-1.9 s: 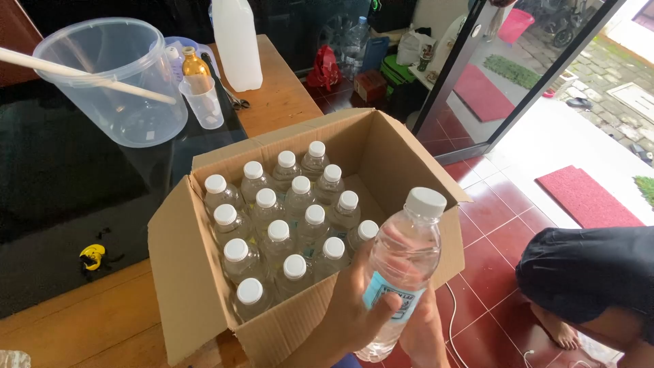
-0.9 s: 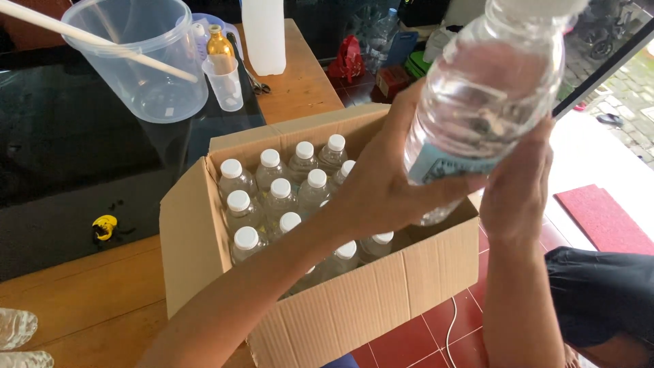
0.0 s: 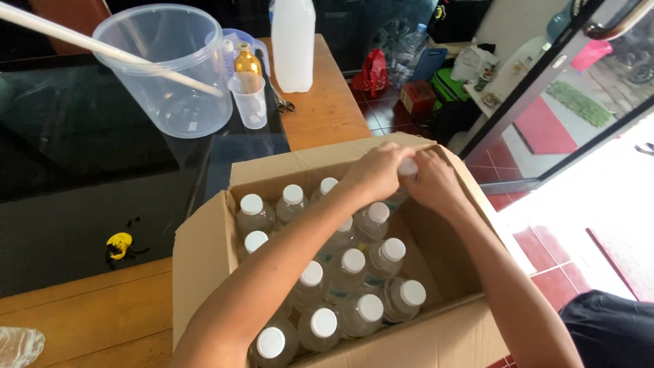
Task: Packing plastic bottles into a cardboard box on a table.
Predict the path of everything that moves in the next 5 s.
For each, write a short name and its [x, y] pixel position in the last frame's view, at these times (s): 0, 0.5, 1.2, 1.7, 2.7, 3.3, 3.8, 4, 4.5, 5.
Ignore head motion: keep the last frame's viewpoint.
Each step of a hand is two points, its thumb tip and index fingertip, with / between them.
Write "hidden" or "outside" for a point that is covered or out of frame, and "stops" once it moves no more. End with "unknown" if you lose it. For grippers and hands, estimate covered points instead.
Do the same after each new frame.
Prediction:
clear bottle with blue label: [403, 176] hidden hidden hidden hidden [393, 189] stops
left hand: [389, 175]/[416, 155] [396, 190]/[401, 187] [133, 346]/[151, 305] outside outside outside outside outside outside outside
right hand: [407, 177]/[414, 163] [400, 195]/[402, 169] [206, 256]/[194, 253] outside outside [217, 358]/[267, 357] [281, 367]/[309, 349] [311, 312]/[346, 330] outside outside

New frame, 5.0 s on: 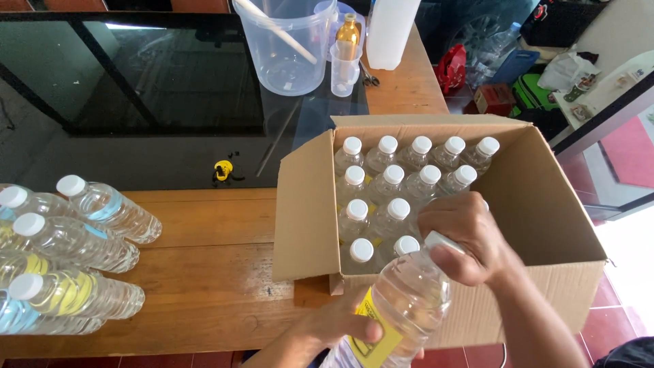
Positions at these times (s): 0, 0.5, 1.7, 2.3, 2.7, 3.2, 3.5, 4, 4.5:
clear bottle with yellow label: [393, 312] [420, 278] [447, 274] [451, 279] [460, 280] [457, 282] [463, 283] [459, 283] [461, 288]
left hand: [375, 333]/[429, 306] [446, 298]/[433, 241] [442, 240]/[458, 217] [450, 255]/[455, 219] [489, 278]/[447, 213] [455, 259]/[454, 216] [478, 282]/[451, 217] [458, 273]/[457, 224] [491, 297]/[479, 235]
right hand: [435, 246]/[433, 245] [469, 282]/[429, 246] [501, 272]/[472, 238] [491, 284]/[475, 246] [494, 290]/[483, 242] [498, 286]/[476, 249] [517, 293]/[483, 250] [498, 295]/[476, 254] [487, 301]/[476, 259]

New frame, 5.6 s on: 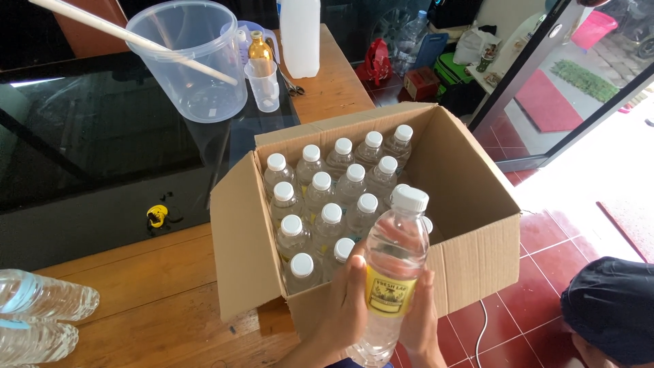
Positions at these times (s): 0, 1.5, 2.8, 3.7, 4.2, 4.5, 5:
clear bottle with yellow label: [388, 280] [392, 274] [428, 160] [405, 168] stops
left hand: [359, 258]/[397, 244] [379, 271]/[371, 219] [410, 139]/[435, 124] [386, 168]/[400, 165] [133, 297]/[131, 268] outside outside
right hand: [431, 272]/[393, 248] [423, 259]/[405, 227] [432, 147]/[436, 135] [411, 163]/[404, 131] [191, 245]/[173, 243] outside outside

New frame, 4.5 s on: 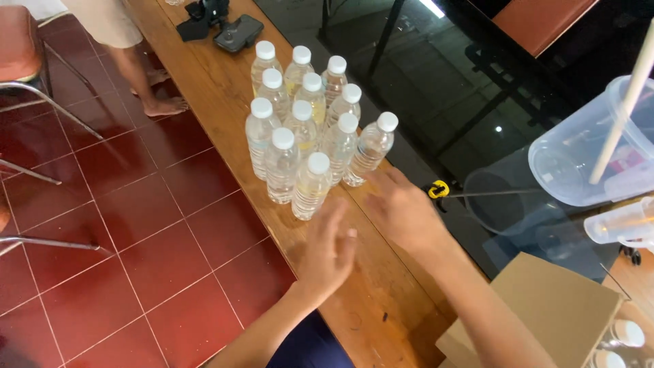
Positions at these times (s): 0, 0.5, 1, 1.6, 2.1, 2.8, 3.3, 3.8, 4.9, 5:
clear bottle with yellow label: [311, 187] [322, 194] [426, 334] outside outside outside outside outside outside outside
left hand: [351, 231]/[346, 201] [335, 236]/[322, 206] [394, 307]/[443, 317] outside outside outside outside outside outside outside
right hand: [366, 198]/[362, 176] [331, 184]/[343, 173] [475, 359]/[479, 320] outside outside outside outside outside outside outside

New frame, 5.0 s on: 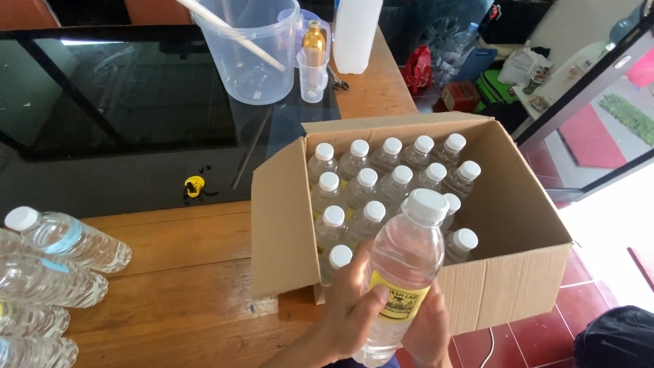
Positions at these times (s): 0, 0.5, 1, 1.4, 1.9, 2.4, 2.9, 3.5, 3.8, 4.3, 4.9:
clear bottle with yellow label: [400, 281] [408, 288] [410, 286] [407, 289] [417, 290] [406, 287] [413, 292] [410, 301] [408, 305] [431, 307] [633, 174]
left hand: [386, 285]/[396, 242] [392, 278]/[403, 248] [412, 293]/[395, 233] [388, 278]/[393, 238] [421, 303]/[394, 234] [383, 275]/[390, 234] [390, 295]/[387, 240] [411, 319]/[405, 257] [375, 297]/[396, 258] [461, 359]/[430, 248] [619, 223]/[615, 132]
right hand: [436, 294]/[393, 255] [434, 295]/[404, 264] [445, 299]/[414, 246] [435, 296]/[414, 257] [427, 298]/[419, 259] [443, 294]/[414, 264] [421, 310]/[429, 260] [420, 325]/[415, 268] [450, 320]/[408, 276] [444, 328]/[446, 250] [649, 149]/outside

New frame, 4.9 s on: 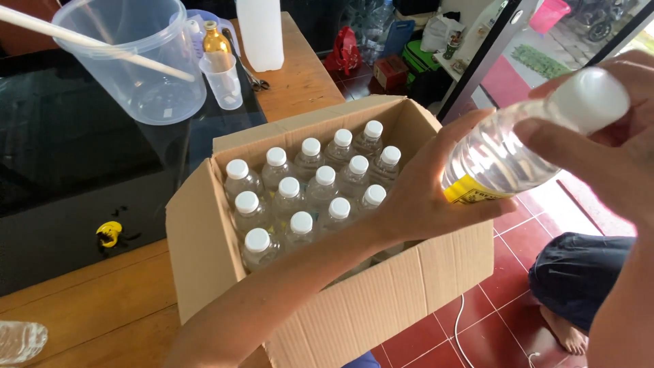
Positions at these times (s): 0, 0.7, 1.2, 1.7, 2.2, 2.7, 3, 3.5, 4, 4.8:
clear bottle with yellow label: [516, 148] [418, 186] [405, 194] stops
clear bottle with blue label: [20, 340] [20, 340] [20, 340] [20, 340] [20, 340] outside outside outside outside [274, 363]
left hand: [505, 209]/[487, 114] [408, 177]/[423, 178] [407, 190]/[416, 193] [271, 253]/[285, 234] outside outside outside outside outside/[247, 363] outside/[238, 335]
right hand: [520, 125]/[541, 99] [419, 188]/[417, 166] [422, 194]/[409, 167] [293, 227]/[275, 198] outside outside outside outside [235, 328]/[282, 318] [267, 303]/[308, 312]

